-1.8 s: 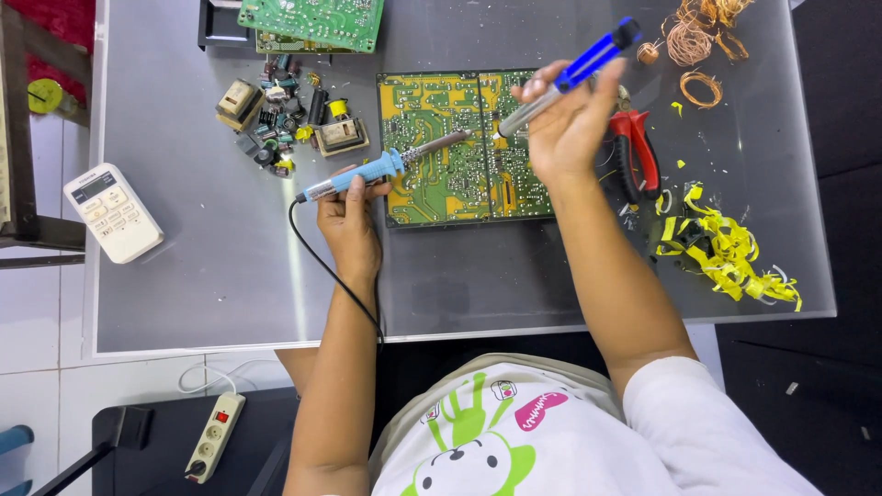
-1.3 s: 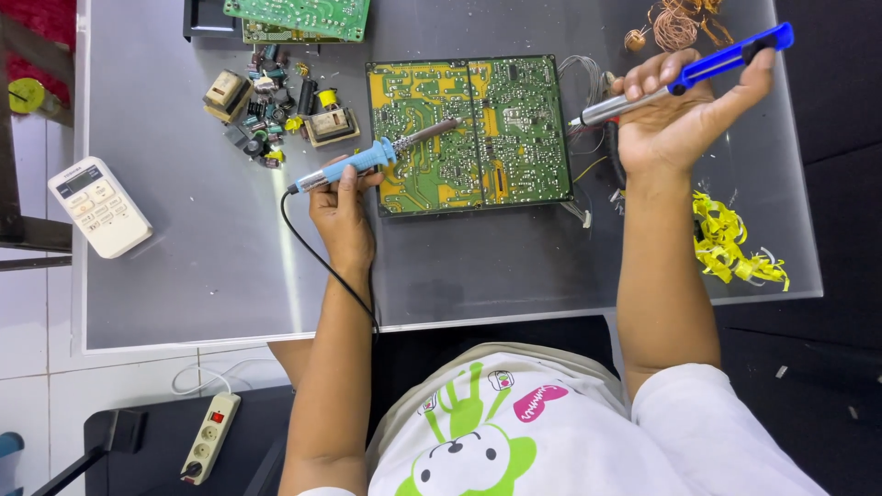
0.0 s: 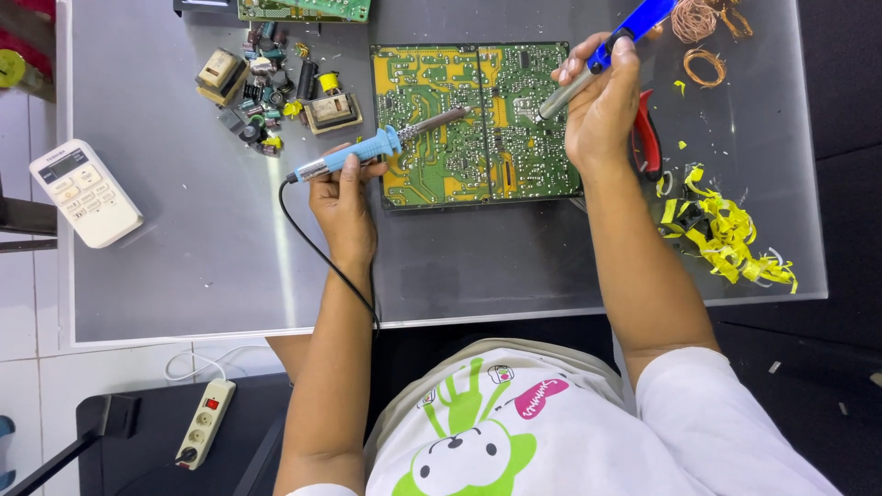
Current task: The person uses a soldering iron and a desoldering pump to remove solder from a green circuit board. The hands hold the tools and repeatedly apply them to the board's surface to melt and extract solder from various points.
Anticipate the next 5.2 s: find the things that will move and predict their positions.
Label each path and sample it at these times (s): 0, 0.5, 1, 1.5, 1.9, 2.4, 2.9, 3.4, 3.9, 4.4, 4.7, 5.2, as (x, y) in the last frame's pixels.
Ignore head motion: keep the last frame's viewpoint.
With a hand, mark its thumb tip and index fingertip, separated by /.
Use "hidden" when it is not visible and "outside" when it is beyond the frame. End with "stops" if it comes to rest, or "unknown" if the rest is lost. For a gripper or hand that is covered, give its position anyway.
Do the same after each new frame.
blue and silver desoldering pump: (599, 61) (591, 53) (638, 80) (682, 73) (631, 69) (609, 61) (597, 60) (594, 60) (580, 66) (653, 108) (666, 92) (623, 73)
right hand: (623, 41)/(586, 55) (595, 35)/(578, 31) (719, 71)/(633, 73) (742, 47)/(679, 62) (659, 45)/(623, 58) (633, 39)/(598, 54) (619, 36)/(586, 52) (622, 31)/(586, 48) (601, 36)/(583, 24) (753, 106)/(661, 103) (741, 65)/(670, 76) (648, 50)/(618, 63)

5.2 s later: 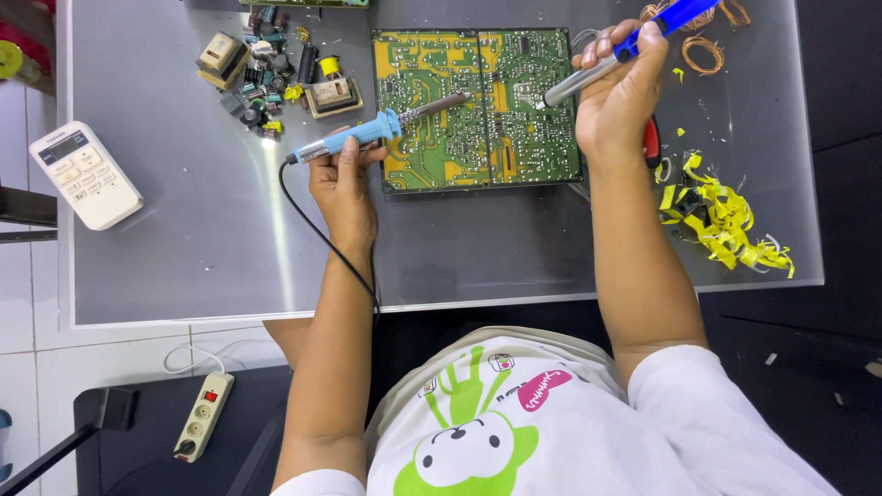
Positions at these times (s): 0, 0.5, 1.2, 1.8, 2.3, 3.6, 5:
blue and silver desoldering pump: (623, 52) (594, 47) (632, 74) (689, 68) (616, 56) (611, 65) outside
right hand: (648, 29)/(618, 43) (616, 20)/(584, 35) (663, 55)/(641, 50) (810, 47)/(698, 60) (650, 33)/(617, 43) (633, 53)/(616, 40) outside

